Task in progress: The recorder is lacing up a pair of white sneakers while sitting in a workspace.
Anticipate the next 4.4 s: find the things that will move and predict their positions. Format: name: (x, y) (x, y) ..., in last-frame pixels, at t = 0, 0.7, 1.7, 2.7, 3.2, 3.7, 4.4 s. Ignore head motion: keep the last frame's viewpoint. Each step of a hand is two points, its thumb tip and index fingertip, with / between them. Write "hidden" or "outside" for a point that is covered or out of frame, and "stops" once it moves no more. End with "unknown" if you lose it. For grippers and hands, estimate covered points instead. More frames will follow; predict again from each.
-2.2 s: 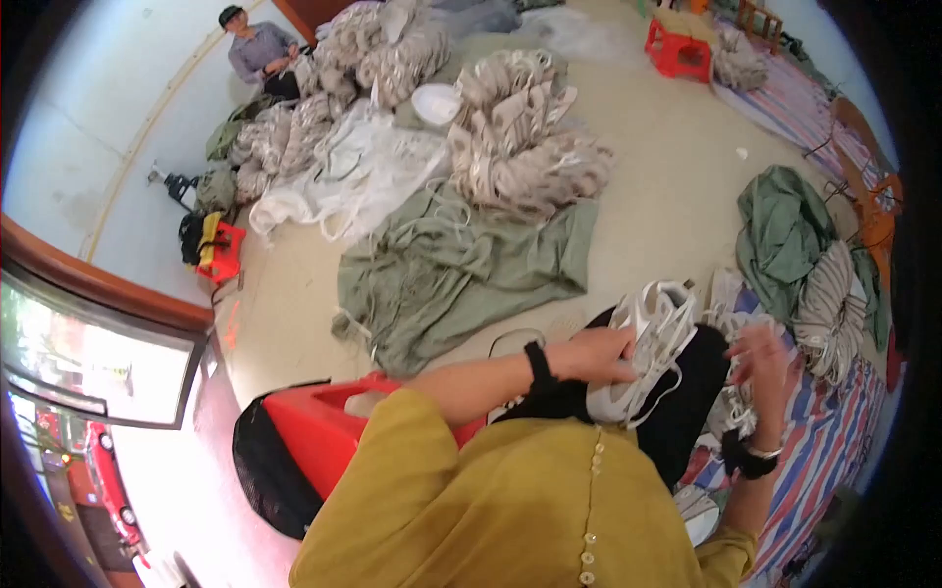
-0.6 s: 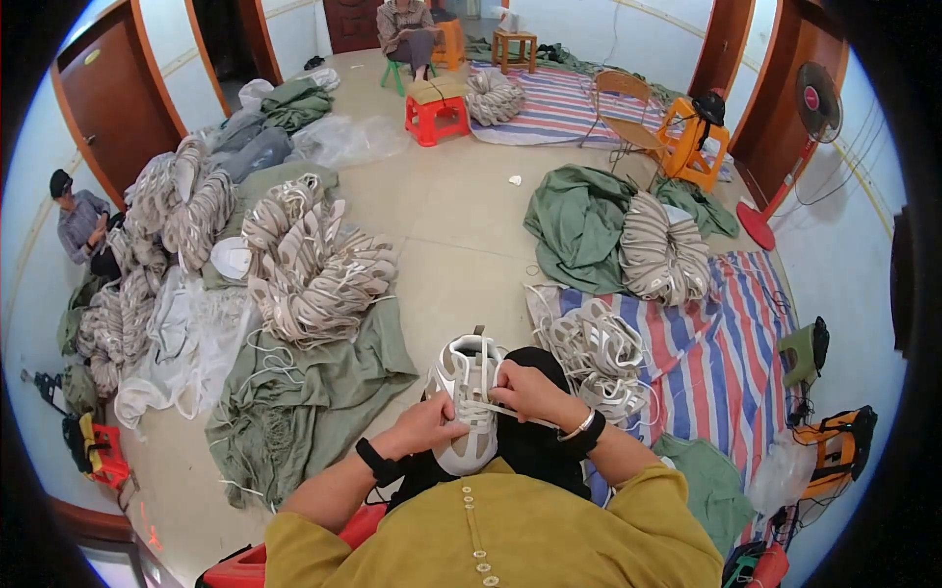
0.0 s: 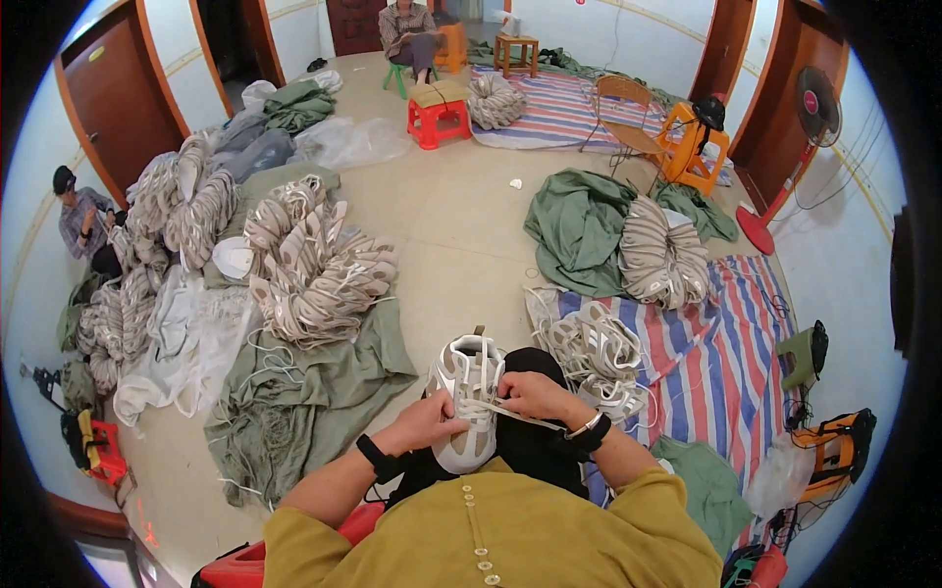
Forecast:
white shoelace: (496, 409) (523, 421) (478, 386) (464, 397) (472, 390) (464, 422) (489, 414)
right hand: (502, 404)/(504, 396) (627, 412)/(627, 408) (533, 255)/(526, 227) (477, 419)/(482, 415) (497, 409)/(492, 404) (458, 451)/(448, 458) (503, 440)/(519, 447)

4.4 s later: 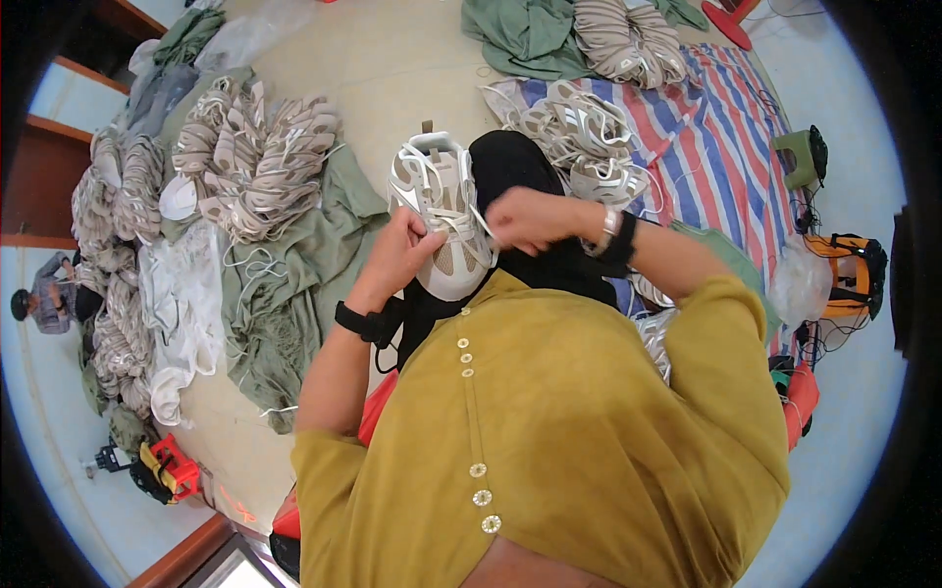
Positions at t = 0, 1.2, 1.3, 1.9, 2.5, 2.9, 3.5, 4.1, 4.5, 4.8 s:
white shoelace: (471, 218) (505, 220) (504, 220) (491, 238) (471, 235) (485, 154) (434, 190) (466, 220) (432, 178) (481, 218)
right hand: (496, 244)/(517, 247) (598, 204)/(599, 198) (572, 189)/(573, 181) (562, 206)/(558, 211) (517, 263)/(512, 259) (524, 90)/(519, 78) (450, 214)/(441, 210) (485, 246)/(497, 241) (419, 242)/(445, 253) (581, 255)/(567, 260)

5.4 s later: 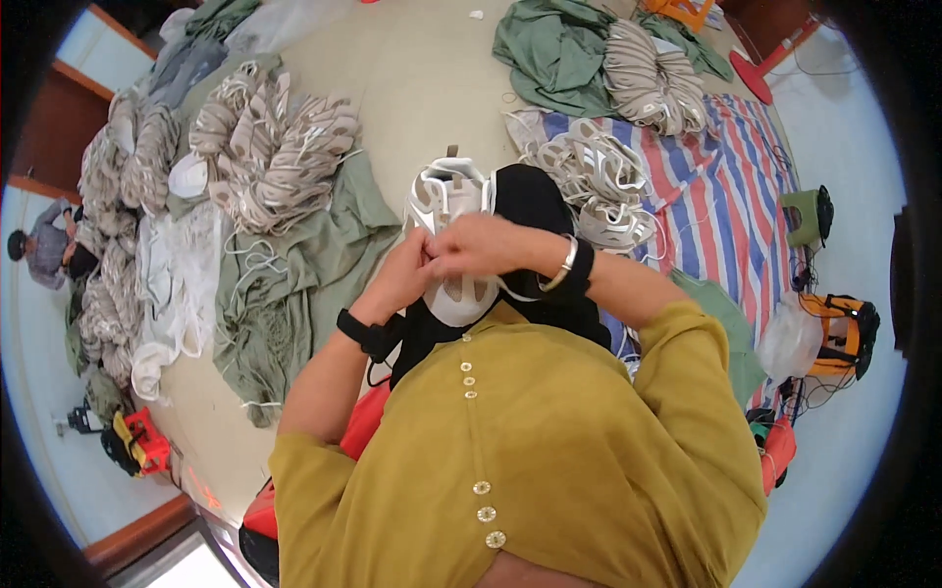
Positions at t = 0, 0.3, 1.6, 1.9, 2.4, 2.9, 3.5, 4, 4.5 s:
white shoelace: (453, 213) (511, 260) (510, 254) (513, 220) (455, 226) (478, 243) (455, 226) (455, 237) (459, 240)
right hand: (449, 266)/(467, 259) (609, 316)/(628, 314) (575, 183)/(577, 192) (673, 175)/(670, 175) (476, 248)/(482, 241) (522, 230)/(535, 225) (480, 248)/(477, 242) (470, 255)/(466, 248) (472, 239)/(458, 222)

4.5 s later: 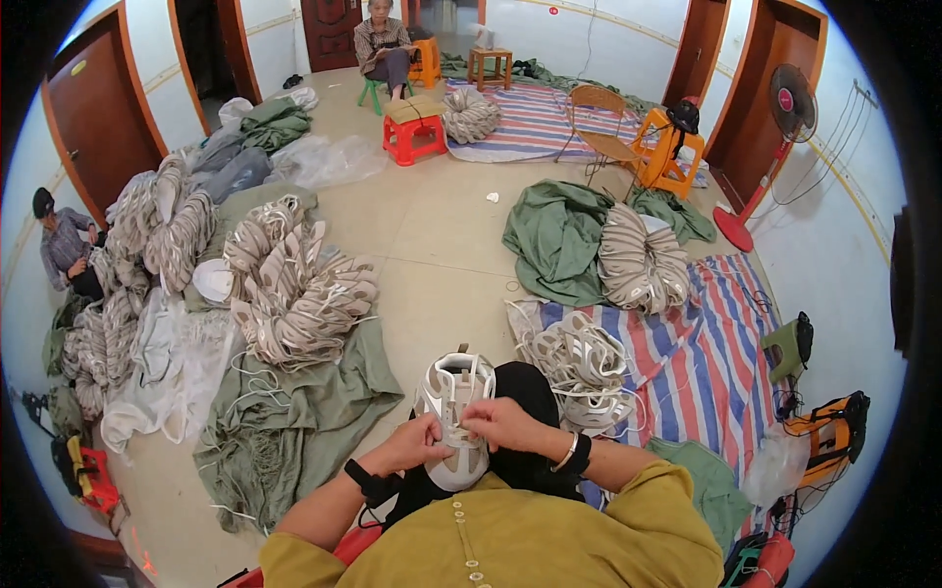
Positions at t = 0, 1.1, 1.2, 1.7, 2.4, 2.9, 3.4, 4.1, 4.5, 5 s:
white and beige sneaker: (458, 420) (456, 419) (456, 421) (453, 417) (458, 412) (461, 403) (458, 408) (445, 436) (456, 418) (452, 428)
white shoelace: (458, 422) (458, 430) (453, 423) (452, 428) (446, 410) (457, 405) (447, 421) (460, 492) (451, 474) (475, 482)
left hand: (452, 452)/(436, 440) (455, 451)/(436, 438) (453, 448)/(435, 437) (450, 443)/(436, 430) (467, 436)/(454, 425) (455, 416)/(448, 417) (458, 420)/(456, 421) (438, 498)/(441, 489) (462, 426)/(441, 439) (415, 441)/(411, 455)
right hand: (470, 423)/(459, 407) (474, 451)/(490, 443) (465, 437)/(481, 429) (465, 461)/(468, 459) (459, 444)/(449, 449) (455, 481)/(438, 471) (455, 472)/(439, 460) (460, 439)/(448, 449) (482, 541)/(476, 531) (505, 491)/(508, 488)

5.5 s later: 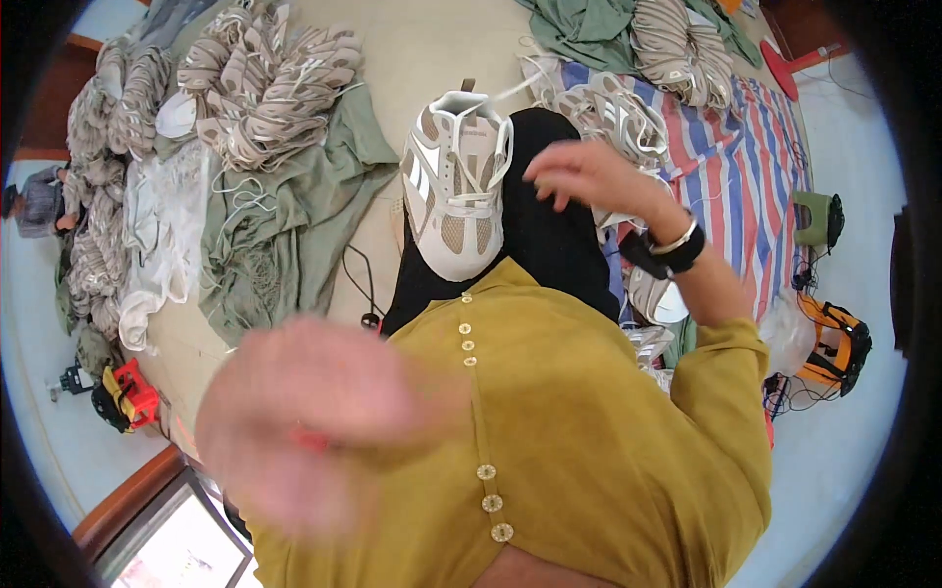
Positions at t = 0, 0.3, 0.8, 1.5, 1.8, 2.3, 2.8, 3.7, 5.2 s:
white shoelace: (474, 173) (463, 170) (462, 202) (453, 192) (482, 183) (466, 194) (473, 182) (489, 203) (546, 219)
right hand: (551, 174)/(540, 168) (501, 196)/(494, 188) (481, 211)/(488, 203) (451, 229)/(468, 229) (503, 172)/(500, 167) (493, 214)/(497, 204) (521, 174)/(522, 187) (510, 198)/(531, 219) (651, 252)/(641, 262)

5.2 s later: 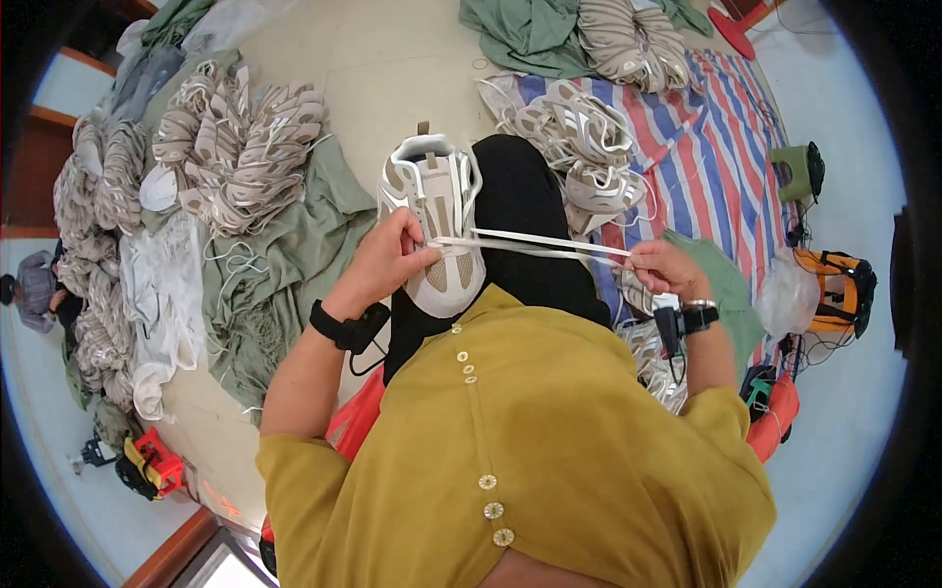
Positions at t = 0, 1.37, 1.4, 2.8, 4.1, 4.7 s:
white and beige sneaker: (434, 225) (432, 226) (433, 225) (434, 224) (416, 227) (391, 131)
white shoelace: (523, 243) (511, 257) (513, 257) (428, 206) stops
left hand: (435, 256)/(414, 242) (432, 259)/(416, 244) (432, 260)/(415, 245) (436, 249)/(419, 241) (411, 288)/(394, 289) (396, 322)/(398, 345)
right hand: (629, 253)/(623, 264) (621, 246)/(623, 247) (622, 249)/(624, 248) (470, 161)/(456, 162) (416, 159)/(413, 144) (458, 99)/(452, 99)

